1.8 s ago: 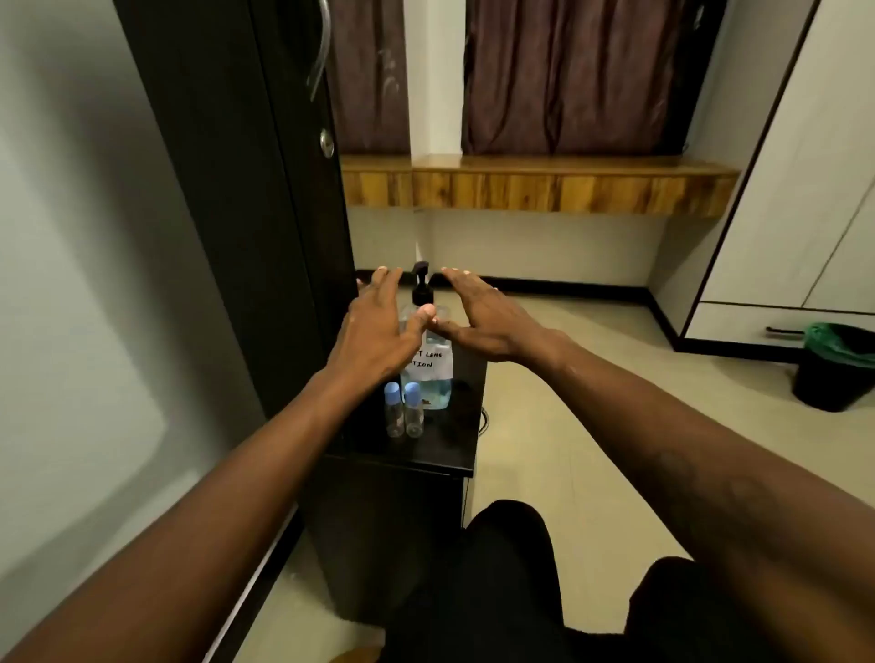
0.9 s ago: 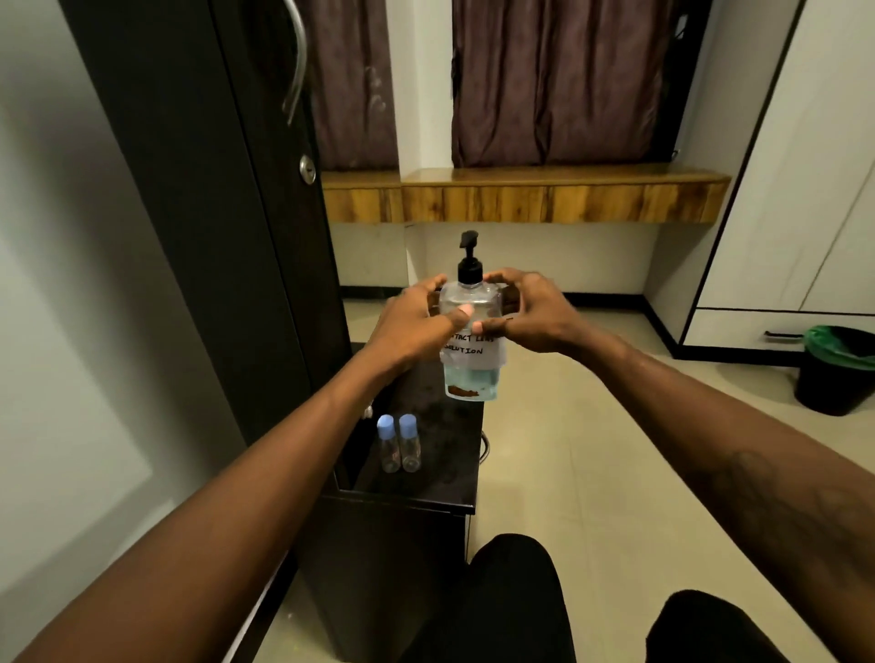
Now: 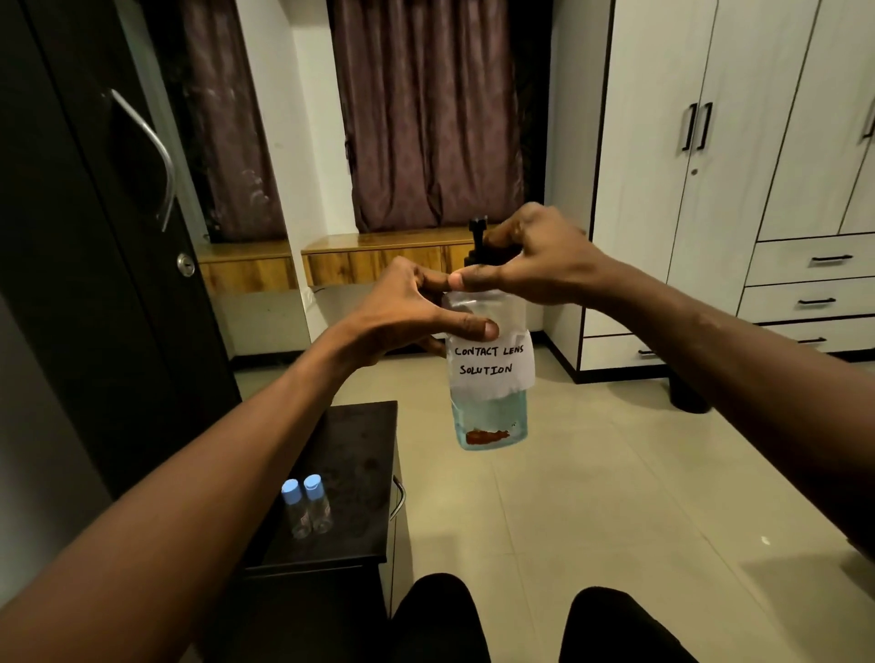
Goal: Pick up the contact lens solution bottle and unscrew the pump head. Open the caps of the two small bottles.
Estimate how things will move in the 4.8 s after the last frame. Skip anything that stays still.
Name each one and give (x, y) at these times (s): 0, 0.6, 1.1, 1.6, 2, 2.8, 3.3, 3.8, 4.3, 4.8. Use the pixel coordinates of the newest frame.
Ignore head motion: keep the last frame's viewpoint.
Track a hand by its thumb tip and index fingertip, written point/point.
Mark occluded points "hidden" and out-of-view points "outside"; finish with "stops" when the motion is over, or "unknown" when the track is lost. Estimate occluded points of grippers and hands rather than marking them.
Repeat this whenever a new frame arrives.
contact lens solution bottle: (488, 366) (476, 363) (449, 373) (408, 385) (351, 403) (319, 424) (319, 427) (303, 424) stops
black pump head with tube: (479, 243) (468, 236) (449, 245) (404, 252) (393, 180) (384, 403) (359, 449) (350, 459) (342, 462) (342, 462)
small clear bottle: (320, 515) (320, 515) (320, 515) (320, 515) (320, 515) (320, 515) (320, 515) (320, 515) (319, 513) (343, 414)
small blue cap: (313, 487) (313, 487) (313, 487) (313, 487) (313, 487) (313, 487) (313, 487) (313, 487) (312, 482) (354, 379)
left hand: (480, 329)/(480, 302) (470, 326)/(470, 292) (444, 339)/(442, 308) (405, 351)/(402, 323) (368, 380)/(343, 348) (341, 392)/(315, 392) (340, 396)/(302, 397) (302, 432)/(269, 405) (302, 492)/(271, 449) (372, 420)/(342, 389)
right hand: (453, 275)/(486, 282) (441, 270)/(467, 274) (425, 277)/(424, 239) (391, 286)/(382, 240) (380, 200)/(388, 157) (384, 400)/(393, 400) (356, 453)/(373, 456) (356, 446)/(370, 435) (303, 493)/(304, 468) (346, 390)/(354, 381)

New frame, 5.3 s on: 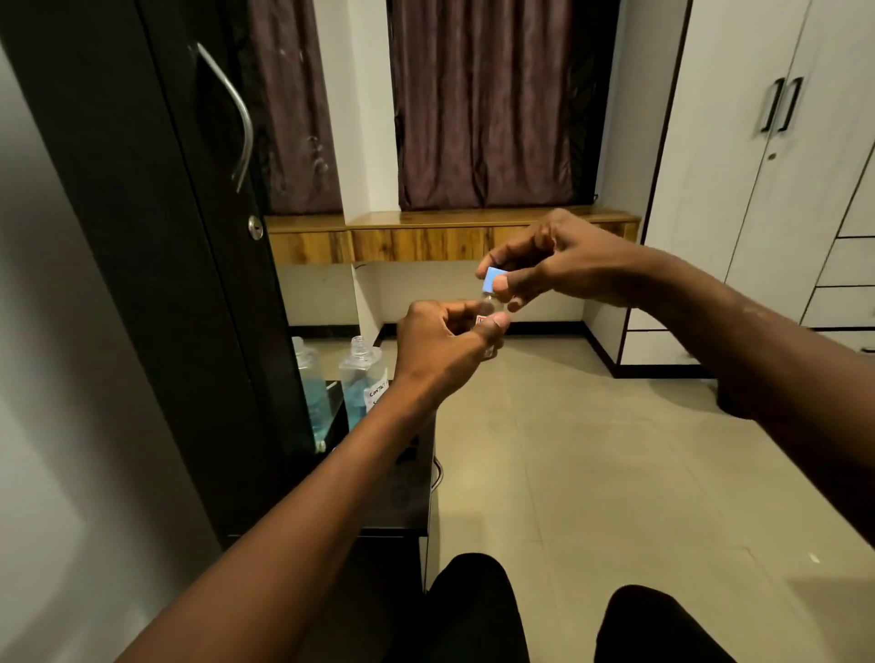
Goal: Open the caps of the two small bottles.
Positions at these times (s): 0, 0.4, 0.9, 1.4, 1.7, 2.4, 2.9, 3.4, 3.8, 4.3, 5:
small clear bottle: (488, 317) (491, 322) (450, 377) (381, 476) (390, 476) stops
small clear bottle: (342, 487) (342, 487) (342, 487) (342, 487) (342, 487) (339, 482) (352, 409) (499, 290) (528, 297) (507, 301) (493, 297)
small blue cap: (495, 280) (483, 288) (469, 298) (403, 445) (406, 470) stops
small blue cap: (337, 459) (337, 459) (337, 459) (337, 459) (337, 459) hidden hidden hidden (539, 254) (521, 255) (505, 254)
left hand: (498, 318)/(489, 307) (501, 325)/(495, 311) (452, 382)/(454, 363) (394, 486)/(379, 466) (402, 488)/(385, 467) (346, 482)/(307, 461) (373, 411)/(350, 393) (512, 298)/(495, 279) (536, 303)/(523, 280) (513, 301)/(507, 280) (492, 298)/(494, 278)
right hand: (503, 285)/(479, 273) (476, 287)/(491, 291) (480, 309)/(457, 290) (405, 451)/(398, 444) (410, 473)/(400, 463) (324, 461)/(319, 439) (346, 383)/(342, 372) (490, 258)/(504, 265) (529, 261)/(523, 252) (507, 273)/(492, 246) (495, 262)/(486, 254)

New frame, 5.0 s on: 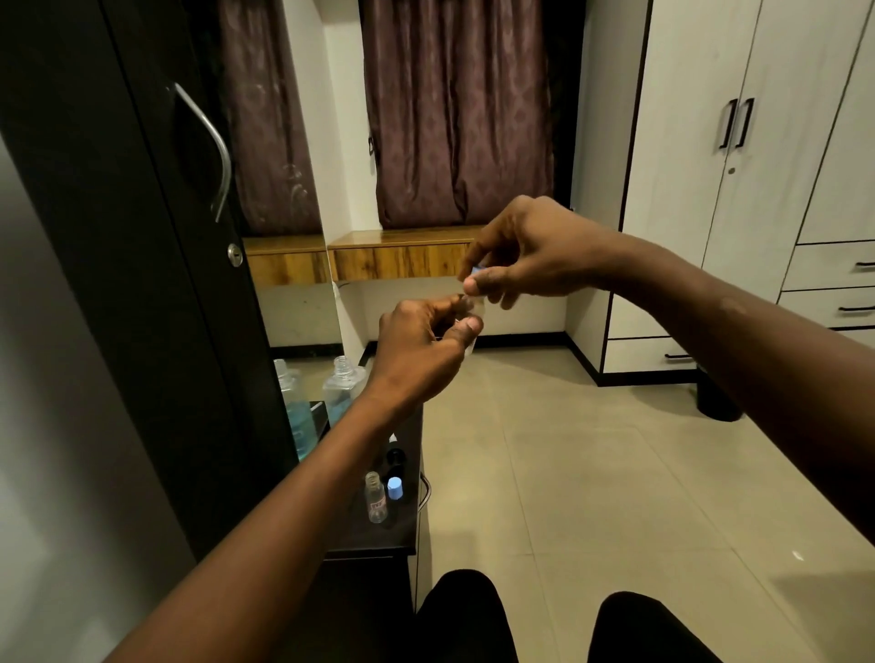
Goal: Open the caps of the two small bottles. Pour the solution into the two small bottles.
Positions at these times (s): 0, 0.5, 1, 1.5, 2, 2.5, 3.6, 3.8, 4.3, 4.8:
contact lens solution bottle: (343, 396) (343, 396) (343, 396) (343, 396) (343, 396) (336, 400) (372, 332) (427, 307) (562, 339) (526, 419)
small clear bottle: (469, 314) (375, 408) (319, 473) (334, 502) (332, 495) (342, 500) stops
small blue cap: (477, 273) (387, 356) (342, 410) (356, 467) (362, 479) stops
left hand: (469, 315)/(470, 295) (373, 407)/(403, 396) (330, 486)/(320, 458) (350, 511)/(336, 488) (352, 494)/(328, 476) (349, 395)/(310, 371) (383, 312)/(364, 287) (417, 279)/(408, 252) (525, 313)/(532, 272) (414, 439)/(394, 414)
right hand: (469, 281)/(460, 274) (409, 354)/(383, 359) (350, 416)/(332, 404) (364, 466)/(346, 461) (371, 474)/(352, 479) (373, 432)/(367, 421) (405, 313)/(401, 304) (458, 270)/(454, 269) (546, 312)/(537, 268) (512, 394)/(514, 350)

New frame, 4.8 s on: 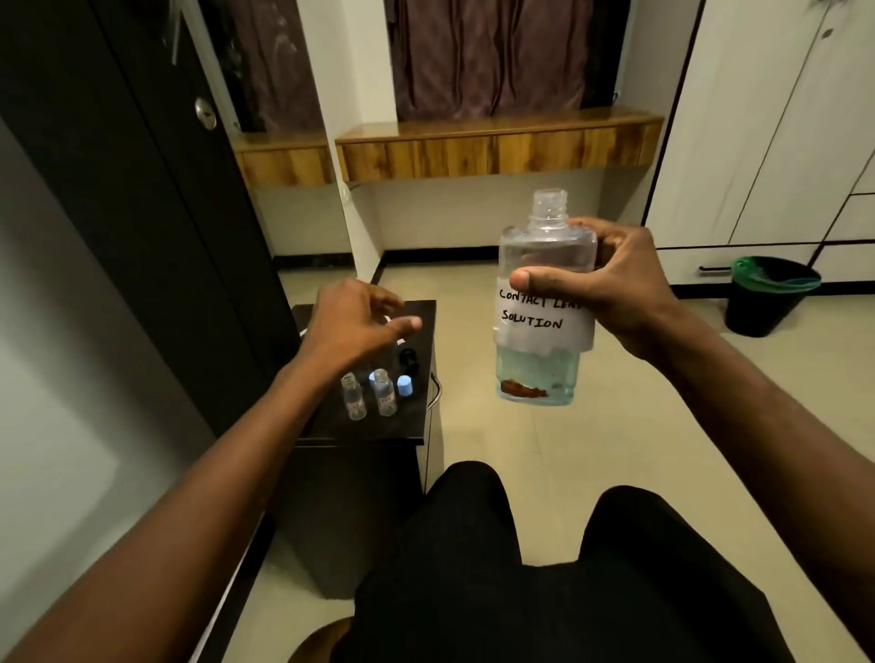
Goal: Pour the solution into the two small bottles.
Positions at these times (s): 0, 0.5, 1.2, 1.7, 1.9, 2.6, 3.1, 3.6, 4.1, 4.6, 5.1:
contact lens solution bottle: (544, 306) (548, 317) (544, 316) (569, 308) (582, 307) (604, 236) (596, 233) (587, 231) (580, 235) stops
small clear bottle: (384, 394) (386, 391) (426, 262) (495, 265) (492, 268) (509, 272) (509, 279) (505, 282) (500, 285) stops
left hand: (422, 333)/(402, 309) (391, 400)/(396, 358) (445, 261)/(431, 262) (508, 263)/(501, 253) (511, 281)/(485, 239) (536, 276)/(509, 235) (533, 287)/(507, 245) (530, 289)/(503, 246) (525, 294)/(496, 249) (522, 296)/(494, 251) (521, 298)/(493, 256)
right hand: (530, 282)/(537, 234) (535, 298)/(540, 246) (520, 298)/(537, 239) (545, 280)/(561, 218) (551, 286)/(573, 217) (576, 292)/(595, 191) (591, 282)/(600, 176) (591, 273)/(593, 170) (591, 274)/(585, 171) (590, 275)/(577, 175) (591, 276)/(577, 175)

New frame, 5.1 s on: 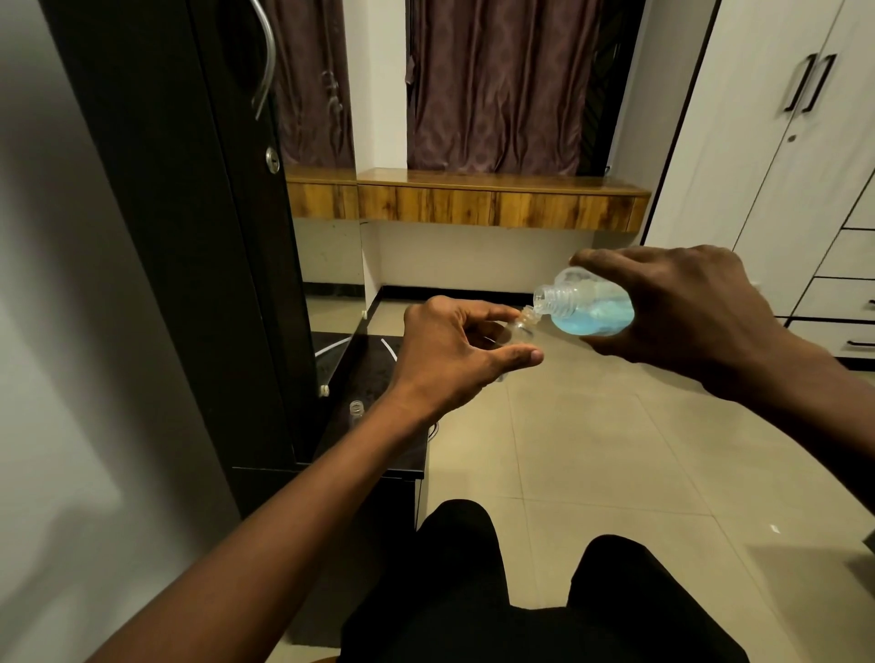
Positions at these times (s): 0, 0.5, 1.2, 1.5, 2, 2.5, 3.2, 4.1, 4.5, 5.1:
contact lens solution bottle: (588, 302) (586, 303) (582, 304) (580, 303) (577, 303) (576, 303) (573, 351) (525, 404) (516, 411) (510, 425)
small clear bottle: (515, 339) (513, 340) (510, 340) (508, 339) (505, 340) (503, 340) (488, 356) (399, 426) stops
left hand: (538, 348)/(513, 308) (538, 350)/(510, 309) (535, 352)/(509, 309) (535, 351)/(508, 309) (530, 352)/(506, 309) (529, 352)/(504, 310) (514, 366)/(491, 330) (412, 433)/(396, 411) (409, 433)/(389, 407) (367, 436)/(340, 415)
right hand: (596, 333)/(590, 249) (595, 334)/(586, 251) (593, 335)/(581, 253) (592, 336)/(580, 252) (587, 334)/(576, 255) (586, 336)/(574, 255) (524, 361)/(554, 281) (492, 374)/(533, 333) (483, 384)/(522, 343) (478, 399)/(516, 358)

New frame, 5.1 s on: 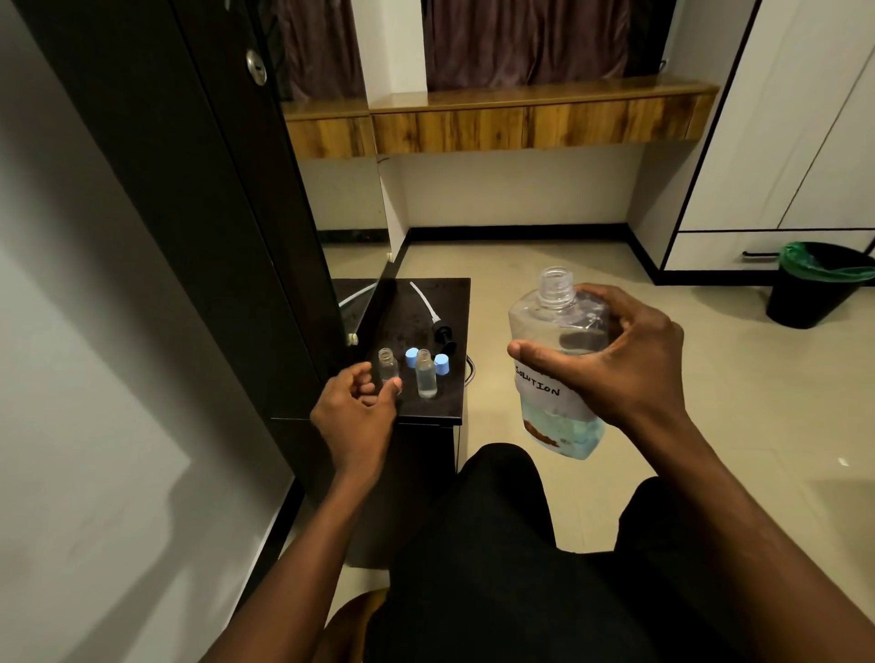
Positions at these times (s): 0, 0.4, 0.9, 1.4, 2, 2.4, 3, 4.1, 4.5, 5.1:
contact lens solution bottle: (558, 369) (556, 383) (576, 405) (692, 376) (768, 390) (763, 390) (743, 383) (732, 377) stops
small clear bottle: (388, 370) (388, 370) (412, 387) (510, 439) (643, 480) (647, 475) (634, 471) (621, 466) (617, 465) (613, 465)
left hand: (400, 384)/(370, 364) (401, 378)/(377, 354) (449, 395)/(417, 342) (555, 424)/(527, 358) (653, 454)/(613, 375) (656, 454)/(621, 379) (647, 447)/(609, 372) (642, 449)/(608, 373) stops
right hand: (519, 342)/(563, 291) (518, 356)/(563, 305) (520, 413)/(569, 328) (647, 424)/(701, 309) (732, 434)/(779, 318) (736, 432)/(769, 316) (739, 419)/(750, 311) (756, 413)/(733, 307) (748, 407)/(726, 305) (751, 408)/(726, 303)

